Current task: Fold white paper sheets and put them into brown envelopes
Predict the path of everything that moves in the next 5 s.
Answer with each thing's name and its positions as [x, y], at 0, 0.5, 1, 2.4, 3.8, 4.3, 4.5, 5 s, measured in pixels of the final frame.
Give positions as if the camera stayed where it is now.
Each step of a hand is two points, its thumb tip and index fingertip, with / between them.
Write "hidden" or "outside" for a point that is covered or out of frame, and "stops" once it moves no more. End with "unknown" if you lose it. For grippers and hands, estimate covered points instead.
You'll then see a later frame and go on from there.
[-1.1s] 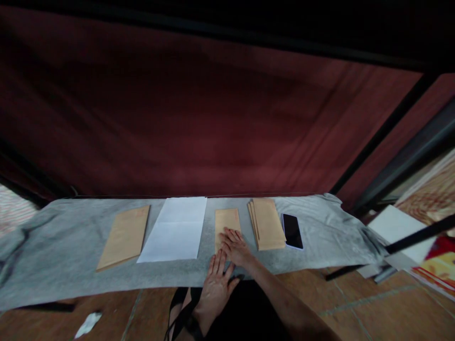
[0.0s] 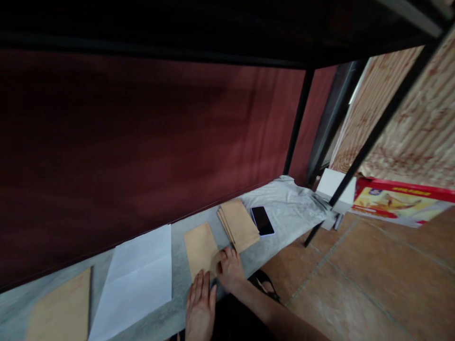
brown envelope: [202, 252] [202, 252] [202, 252] [202, 252] [202, 253] [203, 246] [214, 240] [231, 225]
left hand: [211, 292]/[212, 274] [219, 262]/[218, 253] [240, 251]/[238, 241] unknown
right hand: [220, 265]/[218, 256] [247, 222]/[247, 213] [246, 230]/[245, 219] [234, 227]/[236, 216] [218, 278]/[213, 262] [227, 264]/[224, 266] [227, 260]/[224, 259] [238, 246]/[237, 254]

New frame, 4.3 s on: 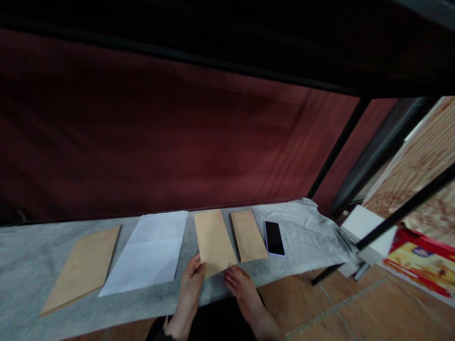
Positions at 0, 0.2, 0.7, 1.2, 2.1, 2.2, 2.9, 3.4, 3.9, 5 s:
brown envelope: [214, 241] [226, 240] [244, 230] [250, 233] stops
white paper sheet: [150, 248] [150, 248] [150, 248] [150, 248] [150, 250] [152, 250] [156, 245] [163, 251] [209, 267] [205, 259]
left hand: [210, 264]/[206, 256] [221, 263]/[219, 256] [242, 256]/[241, 254] [240, 263]/[239, 258] [182, 284]/[175, 266] [171, 284]/[161, 270] [157, 284]/[164, 276] [169, 286]/[177, 282] [179, 269]/[182, 256] [166, 274]/[175, 256]
right hand: [233, 268]/[229, 268] [235, 263]/[231, 261] [248, 253]/[244, 261] [253, 249]/[251, 258] [238, 268]/[236, 270] [224, 273]/[221, 266] [213, 280]/[211, 266] [215, 271]/[213, 261] [224, 274]/[221, 271] [226, 262]/[227, 247]

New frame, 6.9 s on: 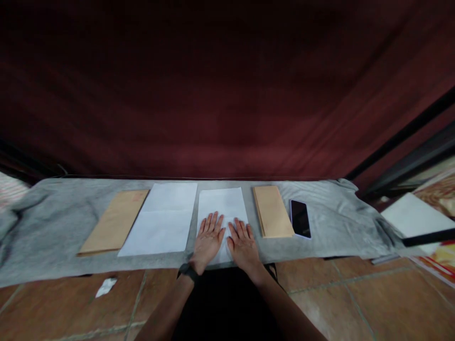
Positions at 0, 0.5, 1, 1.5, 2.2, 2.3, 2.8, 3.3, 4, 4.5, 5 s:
white paper sheet: [223, 221] [223, 221] [223, 221] [223, 221] [231, 201] [229, 203] [226, 238] [220, 233] [225, 221] stops
left hand: [223, 232]/[223, 217] [227, 265]/[224, 241] [213, 262]/[216, 242] [201, 262]/[209, 246] [197, 244]/[199, 236] [205, 241]/[212, 237] [214, 246]/[211, 239] [203, 244]/[204, 233] [226, 259]/[226, 238] [221, 259]/[231, 246] [204, 264]/[219, 252]
right hand: [230, 240]/[229, 225] [223, 239]/[221, 227] [236, 239]/[237, 224] [242, 260]/[242, 240] [260, 237]/[253, 229] [258, 240]/[253, 232] [259, 253]/[253, 246] [260, 252]/[258, 245] [250, 238]/[249, 234] [238, 254]/[231, 242] [247, 259]/[237, 249]

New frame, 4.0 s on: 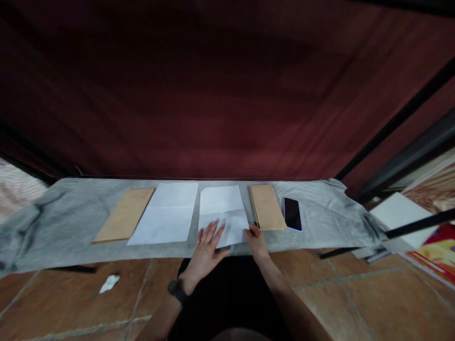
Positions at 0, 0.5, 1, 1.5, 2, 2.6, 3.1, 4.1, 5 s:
white paper sheet: [223, 214] [223, 213] [222, 215] [225, 225] [224, 220] [221, 216] [218, 212] stops
left hand: [223, 247]/[223, 228] [219, 247]/[228, 236] [204, 251]/[217, 241] [198, 250]/[207, 243] [202, 239]/[204, 238] [199, 228]/[197, 232] [197, 216]/[197, 218] [200, 214]/[197, 213] [215, 216]/[215, 206]
right hand: [245, 229]/[244, 227] [233, 243]/[228, 232] [242, 248]/[233, 238] [249, 247]/[241, 242] [246, 234]/[244, 232] [242, 227]/[241, 225] [242, 216]/[242, 214] [229, 212]/[229, 202] [222, 218]/[222, 207]

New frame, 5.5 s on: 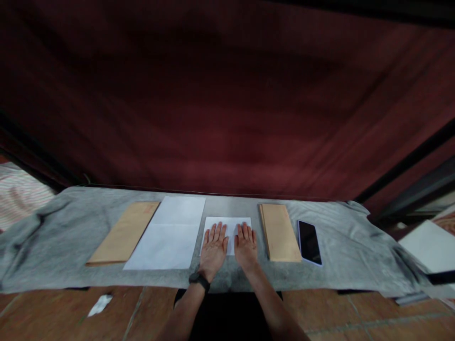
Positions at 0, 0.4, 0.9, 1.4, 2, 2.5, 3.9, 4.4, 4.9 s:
white paper sheet: [229, 236] [229, 236] [229, 236] [229, 236] [229, 236] [229, 236] [224, 221] [232, 240] [230, 244]
left hand: [225, 240]/[225, 227] [223, 241]/[224, 227] [229, 229]/[228, 218] [227, 249]/[229, 235] [226, 256]/[223, 239] [221, 265]/[213, 248] [215, 238]/[215, 233] [209, 255]/[205, 236] unknown
right hand: [237, 236]/[238, 226] [229, 232]/[228, 222] [236, 233]/[238, 221] [236, 233]/[238, 221] [241, 251]/[243, 236] [245, 256]/[251, 240] [236, 246]/[234, 232] [248, 251]/[244, 243] [235, 254]/[235, 239]

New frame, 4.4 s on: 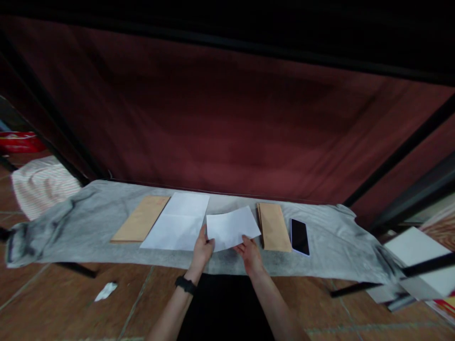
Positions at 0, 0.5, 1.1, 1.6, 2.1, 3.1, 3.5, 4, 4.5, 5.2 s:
right hand: [245, 236]/[241, 232] [234, 240]/[234, 228] [236, 240]/[234, 231] [235, 230]/[236, 220] [237, 231]/[238, 220] [234, 231]/[234, 221] [239, 232]/[241, 221] [239, 232]/[240, 221] [239, 232]/[240, 221] [230, 233]/[229, 224]

